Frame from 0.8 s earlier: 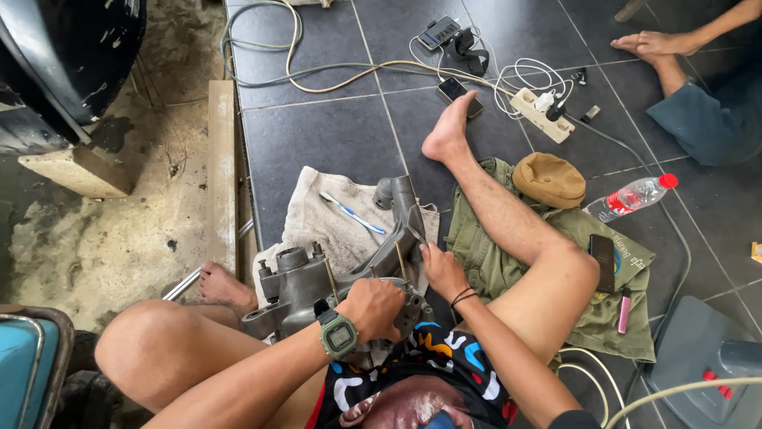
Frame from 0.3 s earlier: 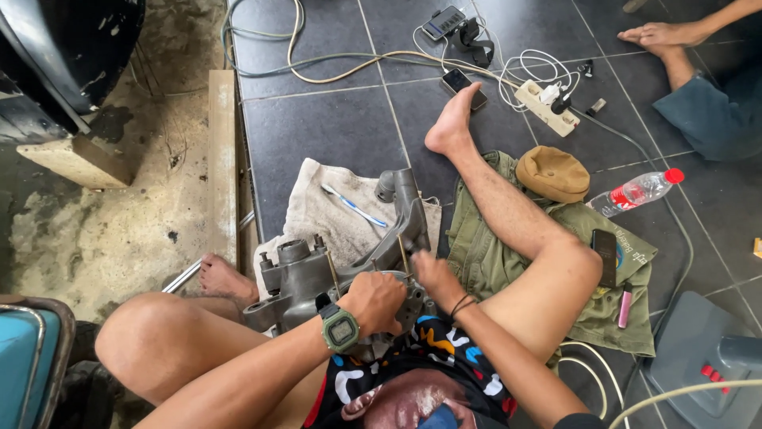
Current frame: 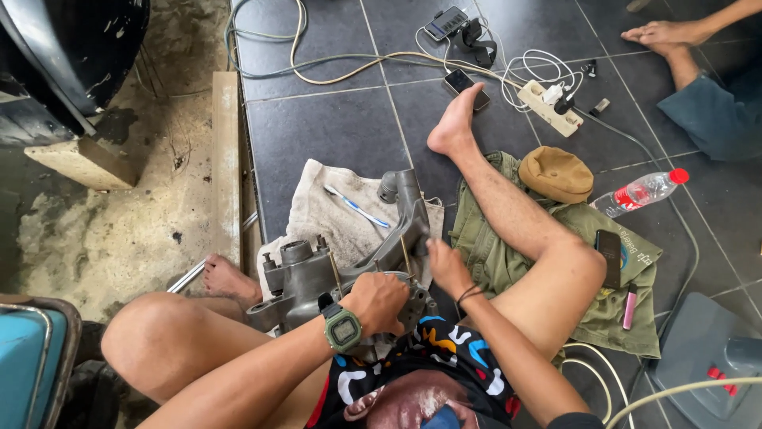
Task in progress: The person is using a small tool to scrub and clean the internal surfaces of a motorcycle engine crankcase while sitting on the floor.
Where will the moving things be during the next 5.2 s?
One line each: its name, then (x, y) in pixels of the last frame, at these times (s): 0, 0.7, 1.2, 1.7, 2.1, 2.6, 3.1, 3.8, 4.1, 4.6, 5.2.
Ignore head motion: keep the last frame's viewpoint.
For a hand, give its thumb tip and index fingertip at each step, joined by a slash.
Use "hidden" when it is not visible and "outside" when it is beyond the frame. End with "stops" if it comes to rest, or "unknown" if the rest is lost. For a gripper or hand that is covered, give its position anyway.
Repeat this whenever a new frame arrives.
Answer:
small thin metal scrubbing tool: (423, 236) (419, 240) (410, 251) (421, 230) (415, 240) (407, 255) (426, 226) (423, 230) (416, 241) (413, 243) (422, 230)
right hand: (427, 243)/(428, 254) (422, 253)/(428, 265) (415, 263)/(424, 268) (425, 242)/(430, 251) (420, 252)/(422, 260) (411, 269)/(417, 266) (433, 239)/(436, 252) (426, 242)/(434, 255) (419, 251)/(426, 264) (417, 254)/(420, 263) (429, 241)/(431, 244)

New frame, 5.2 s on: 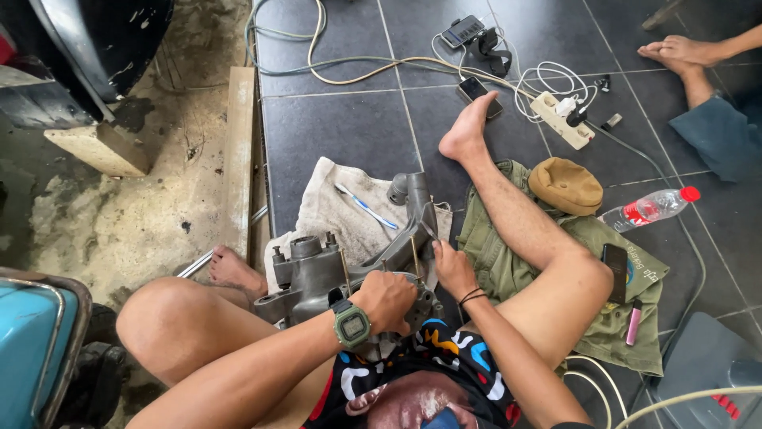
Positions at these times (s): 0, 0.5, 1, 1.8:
small thin metal scrubbing tool: (429, 234) (417, 252) (421, 243) (428, 234)
right hand: (436, 244)/(437, 248) (420, 272)/(423, 269) (425, 254)/(428, 266) (430, 245)/(433, 254)

